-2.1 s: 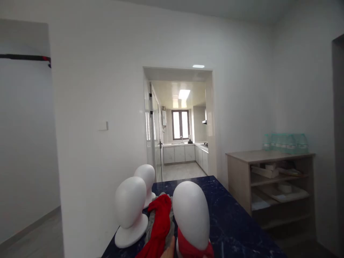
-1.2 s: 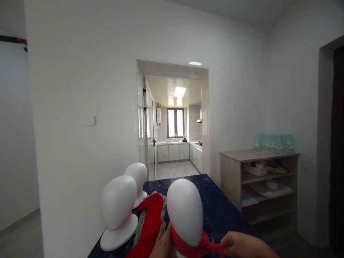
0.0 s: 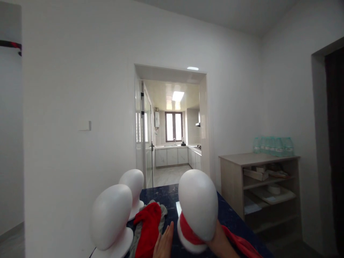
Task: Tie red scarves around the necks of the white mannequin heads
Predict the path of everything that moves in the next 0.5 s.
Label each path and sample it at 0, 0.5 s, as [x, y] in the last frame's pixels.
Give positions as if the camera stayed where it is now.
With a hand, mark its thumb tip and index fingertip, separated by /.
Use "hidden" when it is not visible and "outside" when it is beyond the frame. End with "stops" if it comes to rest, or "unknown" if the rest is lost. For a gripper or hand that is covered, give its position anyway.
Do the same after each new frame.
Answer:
white mannequin head: [197, 208] [206, 169]
red scarf: [191, 234] [242, 177]
right hand: [196, 233]/[197, 208] [212, 178]/[213, 169]

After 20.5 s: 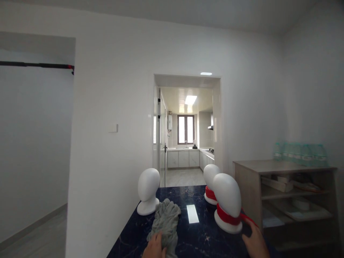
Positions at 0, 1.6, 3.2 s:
gray scarf: [166, 225] [176, 229] [181, 231]
left hand: [160, 253]/[163, 236] [182, 230]/[181, 236] [189, 206]/[191, 218]
right hand: [241, 234]/[239, 219] [194, 235]/[187, 236] [198, 251]/[191, 235]

